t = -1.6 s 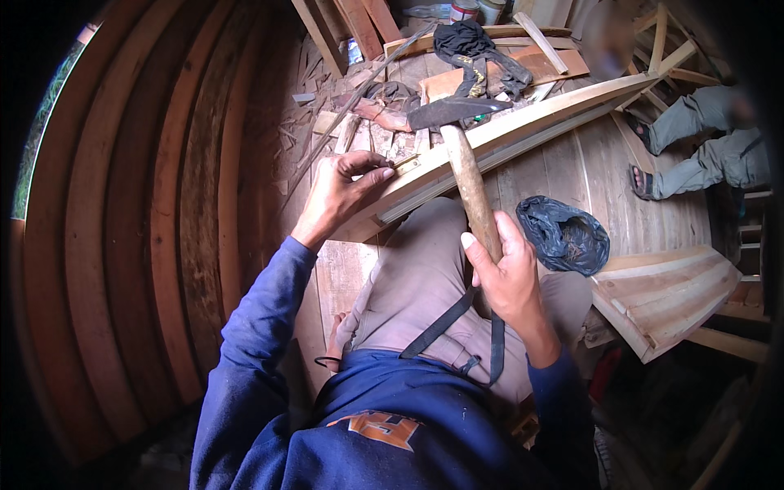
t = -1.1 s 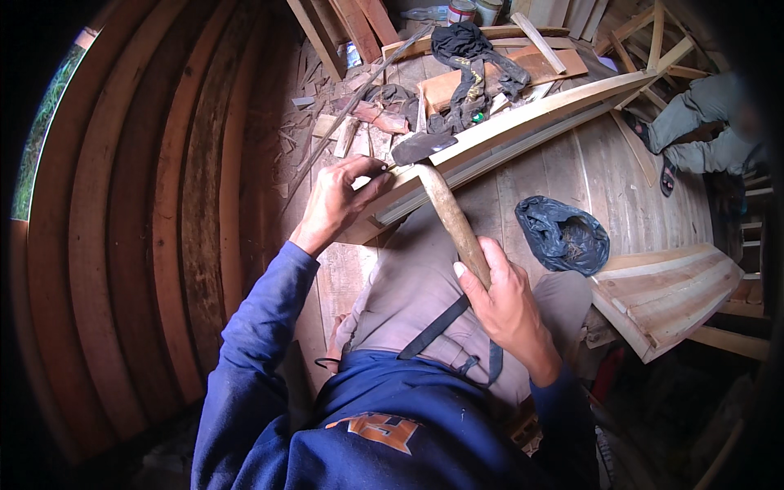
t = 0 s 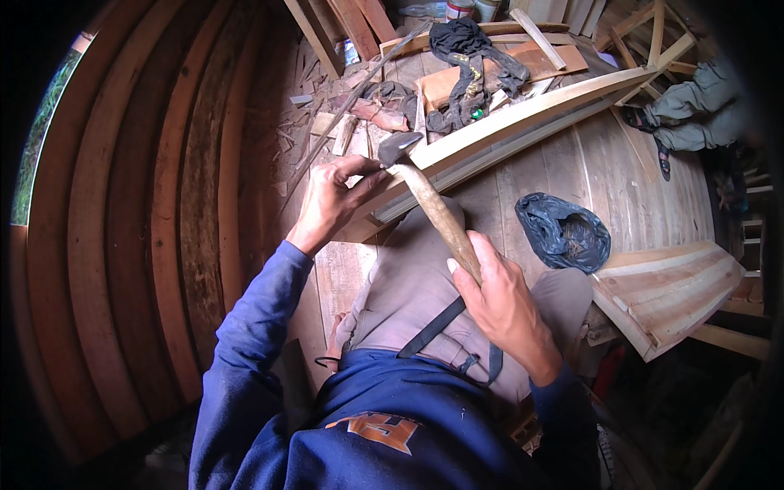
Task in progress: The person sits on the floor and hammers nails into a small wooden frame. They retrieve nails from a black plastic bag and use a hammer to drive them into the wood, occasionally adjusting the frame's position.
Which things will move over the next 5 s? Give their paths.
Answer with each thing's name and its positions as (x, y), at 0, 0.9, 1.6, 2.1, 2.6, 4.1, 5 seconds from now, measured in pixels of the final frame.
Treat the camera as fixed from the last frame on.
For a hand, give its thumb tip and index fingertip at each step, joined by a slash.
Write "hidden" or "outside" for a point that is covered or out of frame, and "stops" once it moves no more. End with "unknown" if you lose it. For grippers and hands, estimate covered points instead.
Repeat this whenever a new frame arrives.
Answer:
wooden-handled hammer: (437, 211) (438, 195) (442, 199) (442, 203) (434, 208) (431, 206) (443, 200)
right hand: (456, 266)/(465, 238) (464, 260)/(474, 225) (461, 263)/(472, 232) (461, 266)/(472, 235) (454, 271)/(467, 237) (454, 264)/(468, 225) (463, 265)/(474, 230)

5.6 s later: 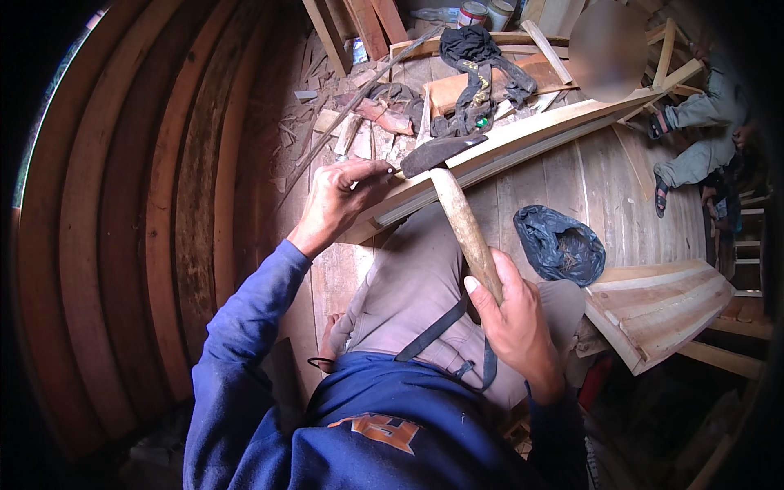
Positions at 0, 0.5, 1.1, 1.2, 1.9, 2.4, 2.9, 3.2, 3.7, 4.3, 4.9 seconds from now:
wooden-handled hammer: (461, 216) (448, 223) (440, 221) (445, 223) (452, 221) (440, 229) (444, 230) (443, 224) (443, 218) (446, 217) (469, 202)
wooden frame with glass pane: (512, 148) (512, 148) (512, 148) (512, 148) (512, 148) (512, 148) (512, 148) (512, 148) (512, 148) (504, 151) (494, 150)
left hand: (380, 182)/(385, 167) (383, 185)/(389, 173) (382, 183)/(388, 171) (381, 182)/(389, 170) (385, 180)/(388, 169) (382, 188)/(386, 177) (381, 184)/(389, 172) (384, 183)/(390, 172) (387, 183)/(391, 173) (387, 218)/(386, 180) (375, 227)/(390, 186)
right hand: (472, 281)/(483, 250) (462, 287)/(476, 253) (458, 285)/(474, 246) (458, 287)/(474, 248) (461, 283)/(474, 253) (454, 287)/(470, 252) (455, 289)/(472, 250) (456, 286)/(472, 246) (463, 278)/(476, 238) (467, 277)/(479, 234) (477, 289)/(494, 243)

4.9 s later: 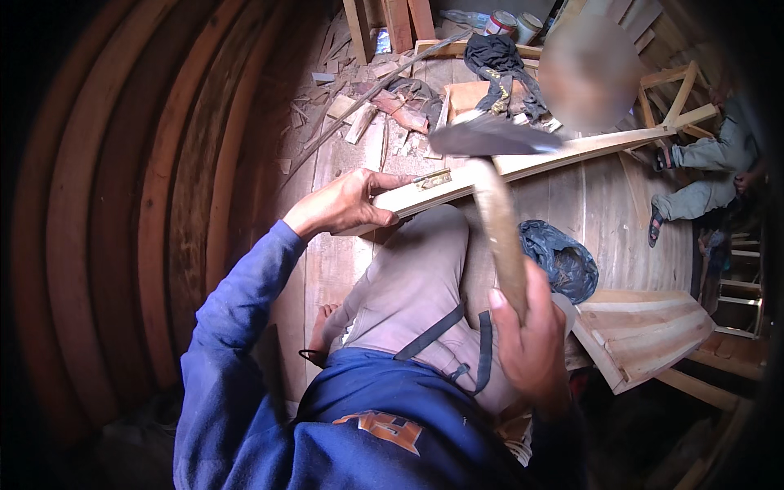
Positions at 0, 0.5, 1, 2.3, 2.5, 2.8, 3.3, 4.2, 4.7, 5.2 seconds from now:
wooden-handled hammer: (497, 214) (547, 218) (562, 214) (574, 294) (579, 290) (576, 282) (570, 304) (566, 330) (569, 244) (530, 151)
wooden frame with glass pane: (521, 165) (509, 168) (512, 167) (508, 178) (484, 180) (466, 192) (515, 192) (517, 146) (508, 137) (510, 136)
left hand: (392, 224)/(410, 183) (395, 221)/(412, 183) (393, 213)/(413, 178) (354, 191)/(353, 154) (345, 186)/(341, 151) (342, 185)/(337, 144) (387, 195)/(380, 162) (458, 125)/(475, 97) (465, 118)/(478, 99) (460, 124)/(475, 98)
right hand: (496, 299)/(515, 256) (505, 305)/(525, 265) (515, 293)/(532, 255) (557, 319)/(552, 307) (562, 317)/(554, 307) (566, 313)/(555, 301) (554, 339)/(542, 326) (512, 369)/(518, 358) (540, 275)/(550, 253) (519, 188)/(532, 172)

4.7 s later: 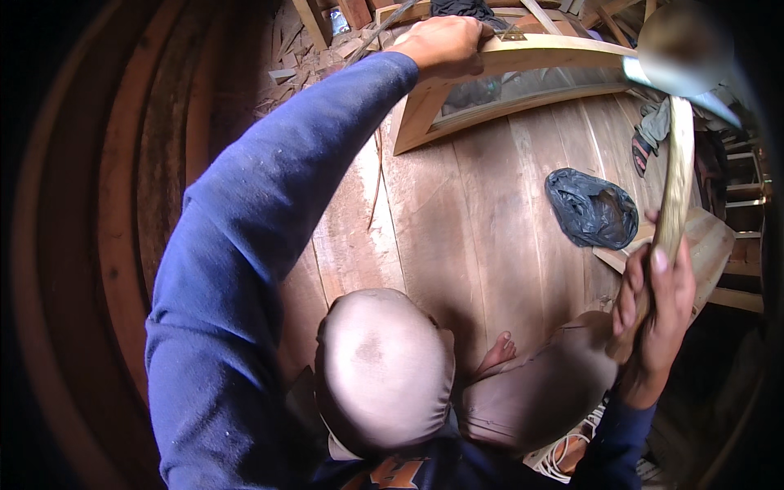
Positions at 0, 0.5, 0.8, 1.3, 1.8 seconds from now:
wooden-handled hammer: (674, 196) (588, 87) (588, 85) (613, 81) (655, 68)
right hand: (658, 243)/(646, 210) (593, 135)/(590, 113) (600, 117)/(594, 96) (618, 109)/(612, 80) (645, 87)/(637, 57)

